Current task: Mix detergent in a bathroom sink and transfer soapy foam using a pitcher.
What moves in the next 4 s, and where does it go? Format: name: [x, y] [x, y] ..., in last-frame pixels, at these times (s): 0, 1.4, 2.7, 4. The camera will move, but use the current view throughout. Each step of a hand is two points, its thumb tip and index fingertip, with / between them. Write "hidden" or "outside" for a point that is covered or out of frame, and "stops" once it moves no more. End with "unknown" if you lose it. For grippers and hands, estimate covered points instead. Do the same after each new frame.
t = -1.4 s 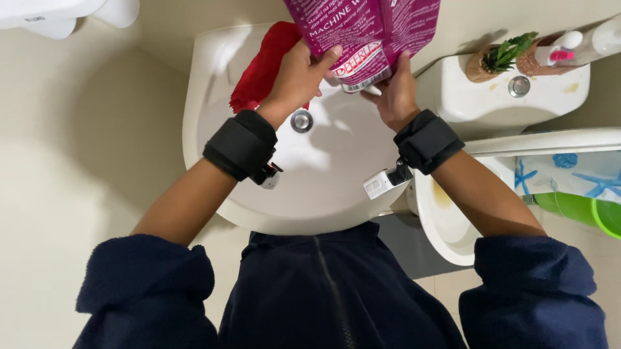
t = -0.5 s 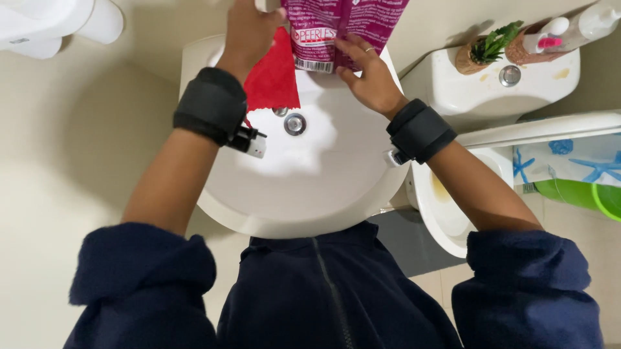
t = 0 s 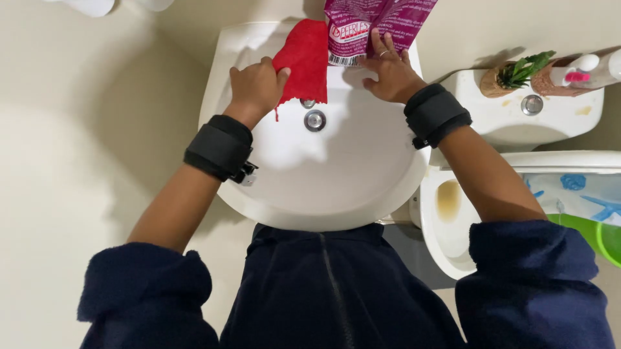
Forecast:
purple detergent pouch: [371, 24] [356, 25] stops
red cloth: [303, 62] [303, 62] [300, 80] [299, 81]
left hand: [286, 71]/[270, 77] [276, 61]/[259, 59] [291, 66]/[287, 57] [294, 67]/[288, 53]
right hand: [365, 86]/[356, 60] [347, 97]/[346, 93] [298, 60]/[293, 37] [302, 61]/[296, 42]

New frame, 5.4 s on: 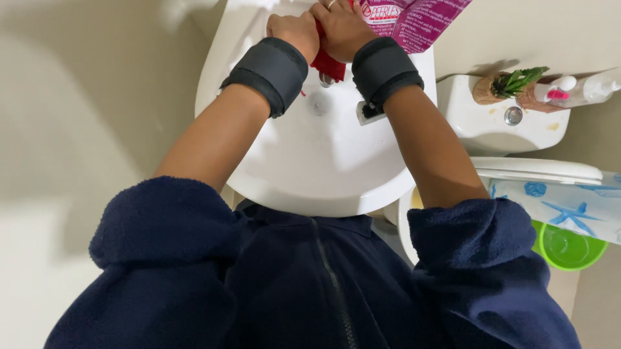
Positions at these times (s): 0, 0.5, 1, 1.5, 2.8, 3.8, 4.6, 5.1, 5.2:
red cloth: [327, 58] [331, 62] [332, 66] [335, 62] [269, 49] stops
left hand: [303, 42]/[301, 28] [306, 45]/[307, 27] [307, 40]/[306, 28] [311, 36]/[307, 29] [292, 42]/[302, 10] [287, 144]/[299, 109] [253, 178]/[252, 143] [248, 172]/[251, 132] [247, 173]/[253, 131]
right hand: [320, 43]/[312, 9] [324, 42]/[312, 16] [316, 47]/[311, 20] [320, 43]/[315, 18] [347, 74]/[342, 27] [324, 192]/[338, 145] [300, 219]/[314, 168] [294, 206]/[309, 161] [293, 202]/[309, 160]

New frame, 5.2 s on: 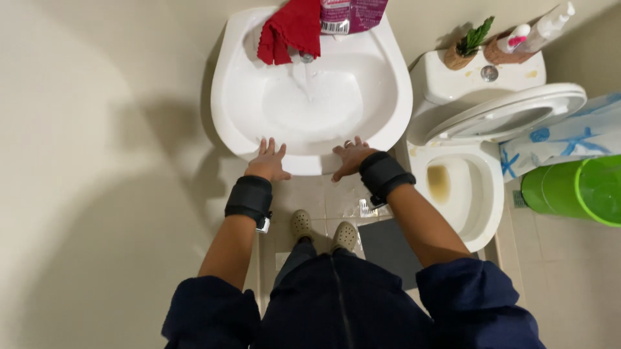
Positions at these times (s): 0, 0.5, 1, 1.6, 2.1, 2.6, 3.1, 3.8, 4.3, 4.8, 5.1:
right hand: [335, 182]/[334, 147] [330, 183]/[334, 148] [329, 185]/[334, 147] [329, 190]/[333, 146] [328, 189]/[331, 146] [325, 187]/[328, 145] [325, 187]/[328, 146] [326, 184]/[328, 145] [326, 184]/[327, 145] [324, 187]/[326, 147] [323, 188]/[325, 148]

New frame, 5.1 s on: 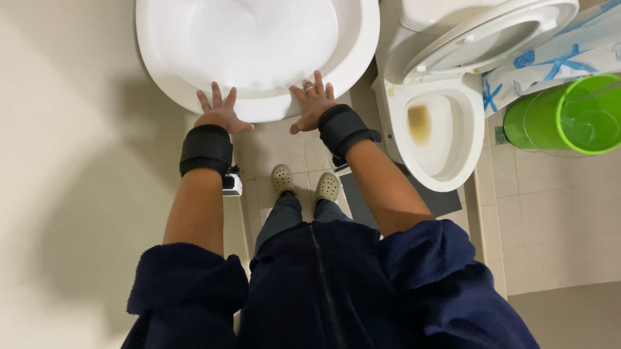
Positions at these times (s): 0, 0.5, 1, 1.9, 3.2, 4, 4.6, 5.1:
left hand: [252, 130]/[232, 89] [253, 128]/[230, 86] [254, 129]/[229, 85] [254, 130]/[230, 85] [254, 131]/[236, 83] [249, 131]/[236, 81] [235, 125]/[232, 78] [236, 127]/[234, 80]

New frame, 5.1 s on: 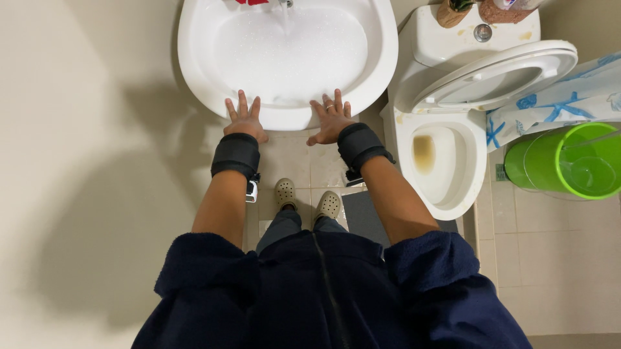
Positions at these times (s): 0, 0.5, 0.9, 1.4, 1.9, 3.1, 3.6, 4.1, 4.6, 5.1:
left hand: [253, 139]/[256, 96] [261, 141]/[257, 99] [260, 142]/[256, 100] [252, 142]/[253, 101] [254, 144]/[253, 94] [260, 143]/[252, 98] [258, 143]/[252, 98] [255, 141]/[251, 98] [248, 101]/[242, 82] outside

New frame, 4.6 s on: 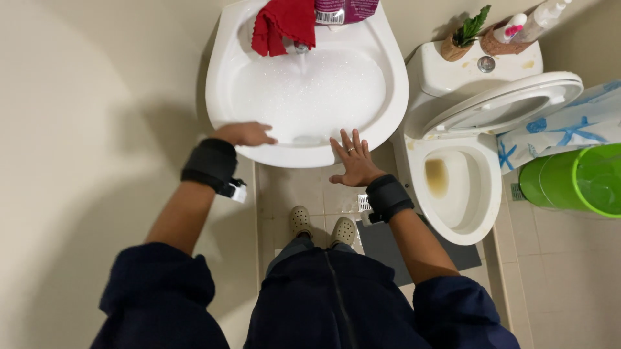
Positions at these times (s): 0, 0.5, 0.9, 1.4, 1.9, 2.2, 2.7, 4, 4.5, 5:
left hand: [274, 142]/[268, 125] [272, 33]/outside [274, 39]/outside [273, 46]/outside [267, 50]/outside [267, 52]/outside [271, 54]/[267, 2] [267, 62]/[263, 7] unknown
right hand: [330, 181]/[333, 138] [334, 178]/[339, 137] [338, 167]/[340, 133] [332, 178]/[340, 134] [331, 179]/[342, 134] [331, 182]/[342, 134] [330, 185]/[342, 137] [324, 184]/[340, 139] stops

